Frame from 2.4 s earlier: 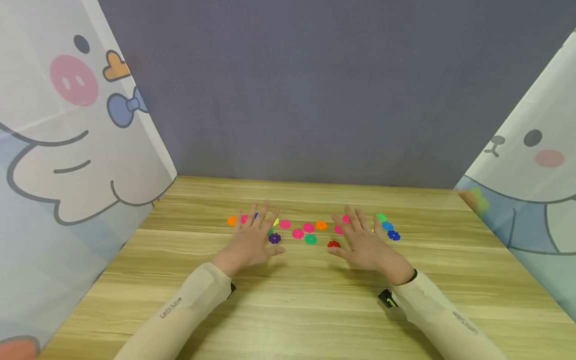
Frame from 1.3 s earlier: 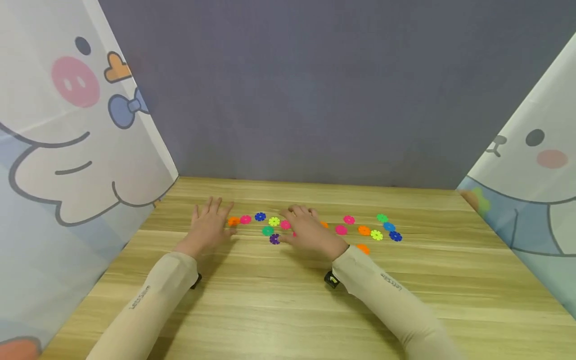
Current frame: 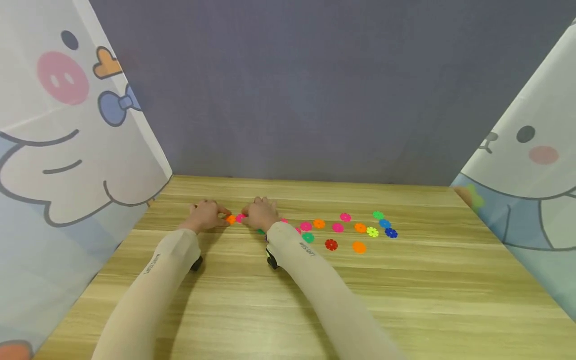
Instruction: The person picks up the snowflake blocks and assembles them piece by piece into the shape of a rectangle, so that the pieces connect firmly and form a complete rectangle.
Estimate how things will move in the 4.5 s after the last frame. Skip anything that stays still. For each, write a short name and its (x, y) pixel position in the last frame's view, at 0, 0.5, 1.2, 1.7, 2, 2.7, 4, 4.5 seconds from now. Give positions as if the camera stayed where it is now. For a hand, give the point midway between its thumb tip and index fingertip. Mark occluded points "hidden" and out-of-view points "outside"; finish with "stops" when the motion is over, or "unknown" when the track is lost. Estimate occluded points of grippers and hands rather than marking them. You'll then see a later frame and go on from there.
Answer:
orange snowflake block: (231, 219) (231, 219) (232, 221) (245, 219) (251, 218) (268, 224) (285, 232) (285, 233)
pink snowflake block: (240, 218) (241, 219) (244, 219) (258, 216) (266, 214) (282, 222) (295, 232) (293, 232)
left hand: (226, 222) (225, 223) (225, 221) (239, 217) (245, 217) (264, 222) (282, 230) (282, 230)
right hand: (236, 220) (237, 223) (242, 221) (256, 216) (266, 216) (283, 224) (297, 235) (293, 234)

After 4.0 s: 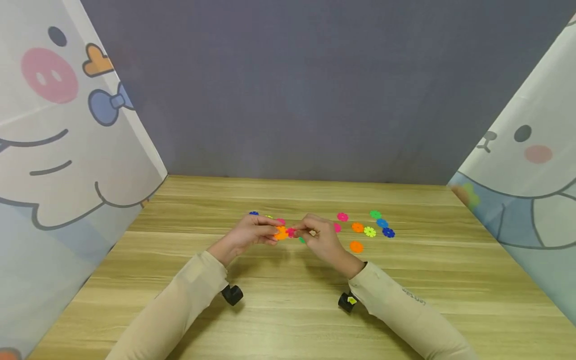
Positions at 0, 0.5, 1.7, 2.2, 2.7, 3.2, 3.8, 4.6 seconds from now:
orange snowflake block: (281, 233) (280, 233) (279, 230) (274, 234) (257, 232) (239, 223) (226, 222) (226, 223)
pink snowflake block: (291, 233) (289, 232) (287, 228) (282, 231) (268, 228) (250, 218) (236, 216) (237, 219)
left hand: (278, 230) (278, 230) (277, 228) (273, 232) (253, 228) (236, 221) (219, 218) (222, 219)
right hand: (293, 235) (289, 235) (287, 232) (281, 235) (278, 230) (266, 229) (255, 218) (250, 218)

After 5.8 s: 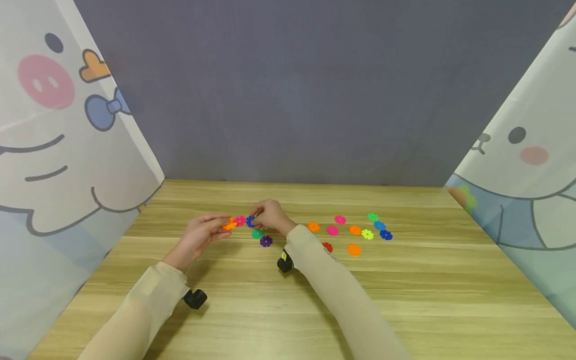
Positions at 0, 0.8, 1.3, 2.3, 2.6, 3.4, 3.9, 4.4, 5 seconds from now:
orange snowflake block: (229, 225) (249, 226) (263, 232) (276, 238) (278, 241) (276, 246) (277, 248) (269, 251) (247, 248)
pink snowflake block: (240, 221) (259, 222) (274, 229) (288, 236) (288, 237) (287, 243) (287, 245) (278, 248) (256, 243)
blue snowflake block: (251, 221) (271, 221) (285, 225) (298, 237) (299, 237) (296, 243) (297, 245) (287, 246) (265, 240)
left hand: (226, 221) (244, 223) (259, 227) (276, 234) (280, 236) (278, 241) (279, 244) (270, 248) (245, 245)
right hand: (247, 223) (269, 219) (286, 223) (299, 235) (300, 235) (296, 242) (296, 245) (295, 241) (280, 241)

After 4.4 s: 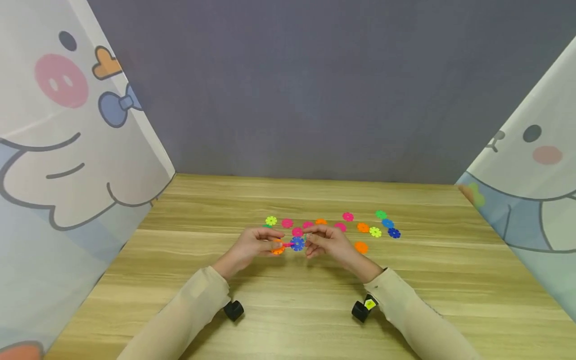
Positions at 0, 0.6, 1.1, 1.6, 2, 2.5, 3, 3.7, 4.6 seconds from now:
orange snowflake block: (278, 248) (257, 244) (241, 242) (238, 243) (239, 242) (244, 240) (251, 239) (270, 235) (278, 236)
pink snowflake block: (287, 245) (266, 239) (250, 237) (247, 238) (248, 237) (254, 235) (260, 233) (279, 231) (287, 233)
blue snowflake block: (297, 244) (275, 237) (259, 234) (255, 236) (257, 234) (263, 232) (270, 231) (288, 229) (297, 232)
purple snowflake block: (274, 238) (274, 238) (274, 238) (274, 236) (275, 237) (278, 236) (287, 234) (305, 229) (306, 231)
left hand: (280, 244) (255, 241) (239, 239) (236, 241) (237, 239) (243, 238) (250, 235) (269, 231) (279, 232)
right hand: (305, 238) (289, 238) (275, 236) (271, 240) (271, 242) (276, 240) (288, 235) (306, 230) (307, 233)

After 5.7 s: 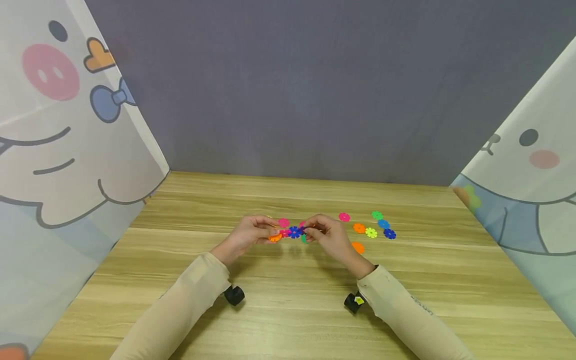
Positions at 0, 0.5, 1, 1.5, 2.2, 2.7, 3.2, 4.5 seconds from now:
orange snowflake block: (275, 237) (276, 241) (268, 246) (257, 248) (239, 243) (237, 240) (237, 241) (245, 244)
pink snowflake block: (285, 233) (287, 235) (278, 240) (266, 242) hidden hidden hidden (253, 239)
blue snowflake block: (294, 232) (296, 233) (286, 236) (273, 236) (252, 228) (250, 224) (251, 226) (261, 233)
purple snowflake block: (303, 231) (304, 230) (294, 230) (281, 229) (259, 219) (256, 216) (256, 217) (268, 226)
teal green snowflake block: (263, 229) (263, 229) (263, 229) (263, 229) (263, 229) (263, 229) (265, 231) (287, 228)
left hand: (276, 232) (280, 234) (280, 236) (268, 236) (247, 228) (246, 225) (247, 226) (261, 231)
right hand: (303, 231) (303, 231) (294, 231) (287, 227) (266, 234) (258, 231) (260, 236) (284, 227)

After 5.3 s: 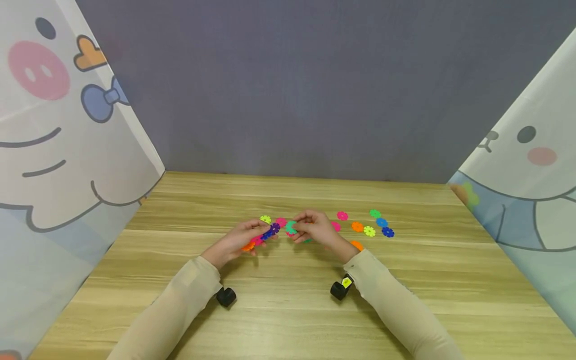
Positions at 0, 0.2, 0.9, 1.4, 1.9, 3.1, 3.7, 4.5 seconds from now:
blue snowflake block: (266, 235) (268, 236) (273, 242) (270, 241) (269, 243) stops
purple snowflake block: (275, 228) (276, 230) (281, 236) (279, 234) (278, 237) stops

